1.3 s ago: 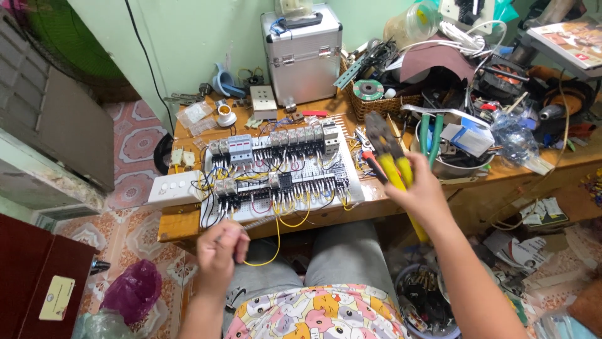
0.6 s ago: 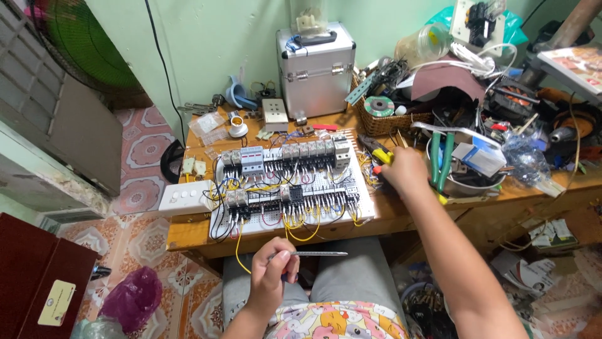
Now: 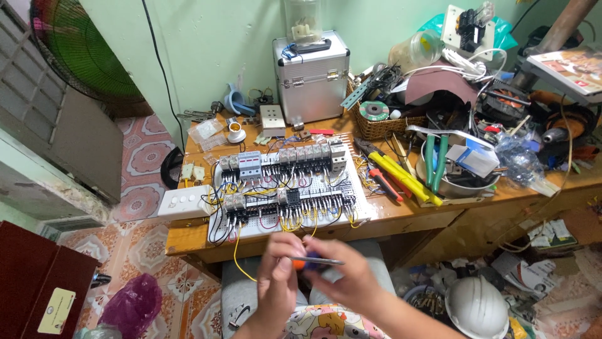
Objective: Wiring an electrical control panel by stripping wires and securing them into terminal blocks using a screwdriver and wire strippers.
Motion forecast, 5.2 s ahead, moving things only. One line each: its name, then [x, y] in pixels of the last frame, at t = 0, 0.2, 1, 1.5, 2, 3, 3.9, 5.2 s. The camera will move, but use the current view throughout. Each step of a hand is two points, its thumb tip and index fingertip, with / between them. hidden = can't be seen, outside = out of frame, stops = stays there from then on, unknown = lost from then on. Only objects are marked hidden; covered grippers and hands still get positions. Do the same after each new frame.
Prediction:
orange and blue screwdriver handle: [307, 264] [373, 190] stops
metal screwdriver shaft: [310, 260] [256, 232] [331, 191] [347, 185] [353, 188] [362, 178] [361, 180] [311, 201]
left hand: [289, 259]/[299, 265] [239, 241]/[246, 242] [318, 190]/[327, 189] [347, 177]/[348, 179] [354, 185]/[355, 185] [356, 180]/[363, 174] [354, 188]/[351, 185] [303, 193]/[313, 192]
right hand: [307, 272]/[309, 243] [371, 204]/[373, 188] [374, 201]/[385, 189] [362, 206]/[362, 207] [352, 213]/[353, 211] [355, 212]/[355, 211] [352, 211]/[354, 211] [378, 196]/[379, 191]

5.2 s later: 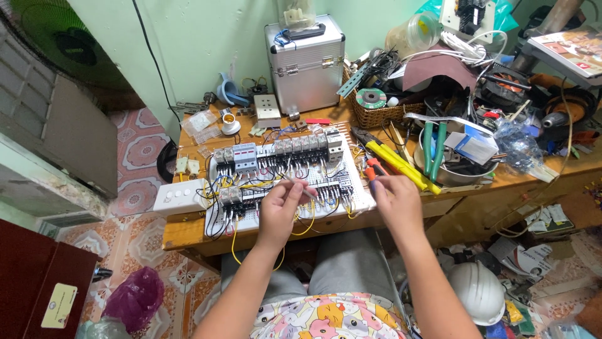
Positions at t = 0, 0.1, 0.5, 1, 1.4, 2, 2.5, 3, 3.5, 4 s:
orange and blue screwdriver handle: [373, 179] [377, 180] [396, 174] [370, 231] [376, 233] [376, 244] [372, 256] [373, 261] [369, 256] [390, 242]
metal screwdriver shaft: [307, 192] [308, 201] [318, 216] [334, 240] [332, 240] [339, 248] [340, 255] [342, 261] [340, 257] [318, 247]
left hand: [298, 185]/[308, 184] [298, 192]/[307, 187] [283, 207]/[296, 199] [332, 248]/[339, 232] [323, 242]/[335, 235] [335, 254]/[338, 247] [337, 261]/[340, 252] [338, 266]/[343, 259] [339, 260]/[343, 254] [313, 256]/[317, 249]
right hand: [375, 185]/[375, 180] [377, 193]/[384, 180] [402, 187]/[404, 171] [379, 221]/[368, 229] [380, 228]/[373, 228] [362, 254]/[370, 241] [356, 266]/[355, 248] [350, 271]/[357, 254] [345, 262]/[357, 250] [364, 251]/[377, 238]

